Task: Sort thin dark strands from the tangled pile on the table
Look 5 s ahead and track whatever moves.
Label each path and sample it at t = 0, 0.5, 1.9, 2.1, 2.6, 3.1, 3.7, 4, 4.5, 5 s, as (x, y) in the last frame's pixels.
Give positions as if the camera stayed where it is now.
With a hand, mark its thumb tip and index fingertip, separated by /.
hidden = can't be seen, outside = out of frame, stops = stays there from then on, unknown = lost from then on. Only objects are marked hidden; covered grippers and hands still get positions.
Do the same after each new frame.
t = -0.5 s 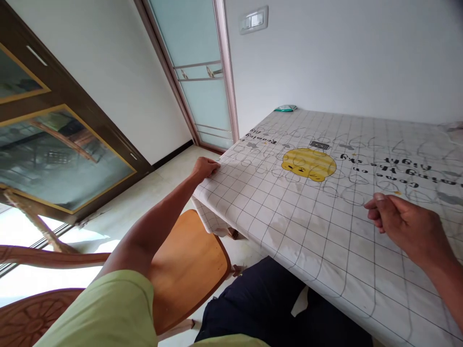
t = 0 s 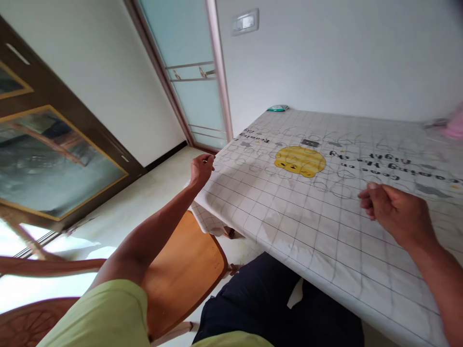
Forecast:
thin dark wire strand: hidden hidden hidden outside outside outside (368, 191) (371, 188) (366, 183) (352, 173)
left hand: (214, 158)/(217, 160) (361, 198)/(355, 200) (366, 212)/(359, 214) (364, 212)/(359, 215) (363, 211)/(358, 215) (370, 213)/(360, 216) (382, 185)/(375, 192) (351, 155)/(349, 173) (357, 163)/(354, 179) (344, 172)/(347, 167)
right hand: (364, 185)/(359, 197) outside outside outside outside unknown

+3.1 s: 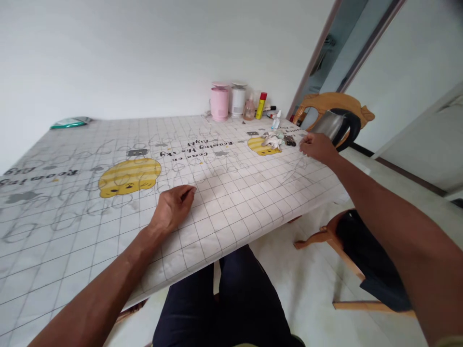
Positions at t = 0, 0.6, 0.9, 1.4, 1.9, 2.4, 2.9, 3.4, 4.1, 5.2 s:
thin dark wire strand: (297, 160) (183, 179) (181, 176) (176, 175) (169, 170) (169, 173) (169, 175) (172, 176) stops
left hand: (196, 192)/(196, 197) (179, 172)/(187, 177) (144, 160)/(162, 173) (156, 164)/(168, 176) (163, 172)/(164, 167) (168, 182)/(169, 175) (167, 178)/(170, 177) (171, 182)/(171, 178) (171, 180)/(166, 172) (172, 186)/(180, 180)
right hand: (302, 146)/(300, 147) (189, 184)/(190, 194) (186, 172)/(190, 185) (175, 169)/(180, 174) (172, 169)/(173, 165) (174, 169)/(171, 170) (172, 176)/(172, 177) (177, 179)/(177, 175) (178, 176)/(175, 166) (185, 177)/(172, 176)

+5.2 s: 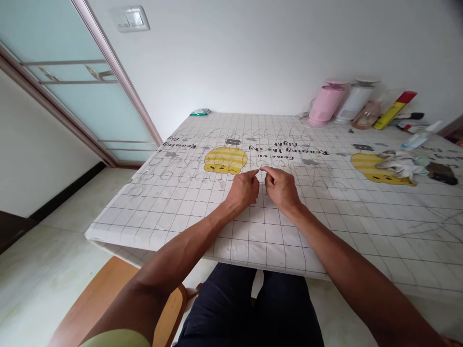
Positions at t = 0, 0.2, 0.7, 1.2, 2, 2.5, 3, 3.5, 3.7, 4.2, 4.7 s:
left hand: (256, 179)/(263, 175) (257, 178)/(260, 170) (257, 178)/(262, 170) (258, 173)/(262, 170) (258, 171)/(258, 174) (269, 178)/(266, 183) (268, 181)/(265, 184) (258, 171)/(257, 172) (260, 172)/(257, 174) (262, 175)/(262, 176) (258, 176)/(261, 172)
right hand: (270, 175)/(259, 170) (270, 173)/(258, 171) (269, 177)/(258, 174) (271, 173)/(261, 172) (272, 166)/(269, 170) (270, 171)/(267, 169) (275, 165)/(269, 166) (264, 171)/(260, 179) (264, 172)/(259, 173) (270, 170)/(264, 170) (269, 173)/(261, 173)

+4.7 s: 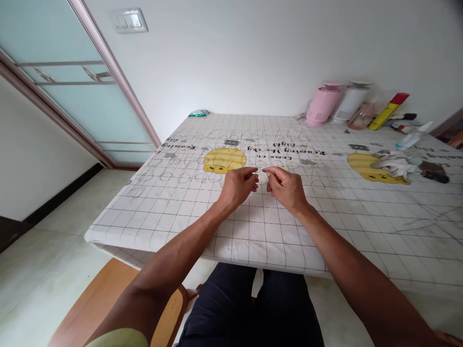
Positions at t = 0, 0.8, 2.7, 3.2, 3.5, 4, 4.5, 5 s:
thin dark wire strand: hidden hidden hidden hidden hidden hidden (430, 224) (442, 210)
left hand: (258, 176)/(260, 172) (263, 179)/(264, 184) unknown
right hand: (268, 173)/(261, 173) (275, 166)/(270, 164) (262, 174)/(263, 184) (278, 163)/(276, 170) (366, 172)/(361, 177) outside (455, 230)/(444, 231) (460, 201)/(453, 204)

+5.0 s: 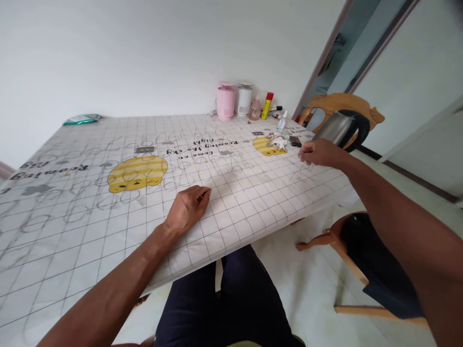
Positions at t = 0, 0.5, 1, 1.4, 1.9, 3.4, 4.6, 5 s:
thin dark wire strand: (298, 165) (229, 182) (209, 183) (196, 175) (185, 172) (187, 169) (175, 169) (178, 166)
left hand: (210, 193)/(213, 197) (216, 183)/(220, 194) (204, 179)/(208, 187) (200, 176)/(203, 184) (189, 174)/(186, 173) (182, 177)/(179, 169) (177, 176)/(179, 172) (179, 176)/(179, 166)
right hand: (302, 157)/(301, 160) (239, 177)/(237, 187) (220, 192)/(211, 195) (197, 171)/(201, 175) (186, 170)/(191, 169) (195, 171)/(192, 165) (182, 172)/(178, 177) (189, 173)/(177, 167)

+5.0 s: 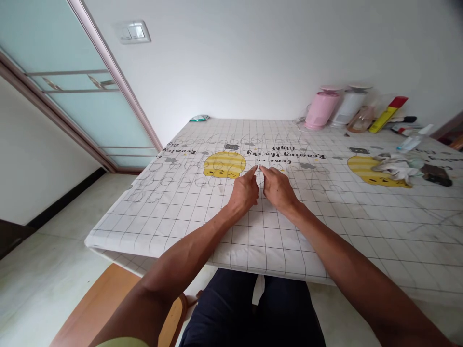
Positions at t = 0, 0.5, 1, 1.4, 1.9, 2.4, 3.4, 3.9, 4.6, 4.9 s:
thin dark wire strand: (258, 168) (260, 170) (259, 176) (259, 178) (257, 177) (266, 179) (265, 180) (266, 175) (193, 202) (177, 202)
left hand: (257, 177)/(259, 167) (260, 177)/(262, 169) (258, 183)/(260, 180) (252, 184)/(256, 188) unknown
right hand: (266, 176)/(256, 168) (269, 178)/(258, 171) (270, 185)/(258, 180) (263, 181)/(257, 181) (262, 177)/(255, 178) (269, 173)/(263, 169) (267, 177)/(267, 182) (269, 172)/(268, 177) (194, 200)/(198, 205) (180, 201)/(181, 202)

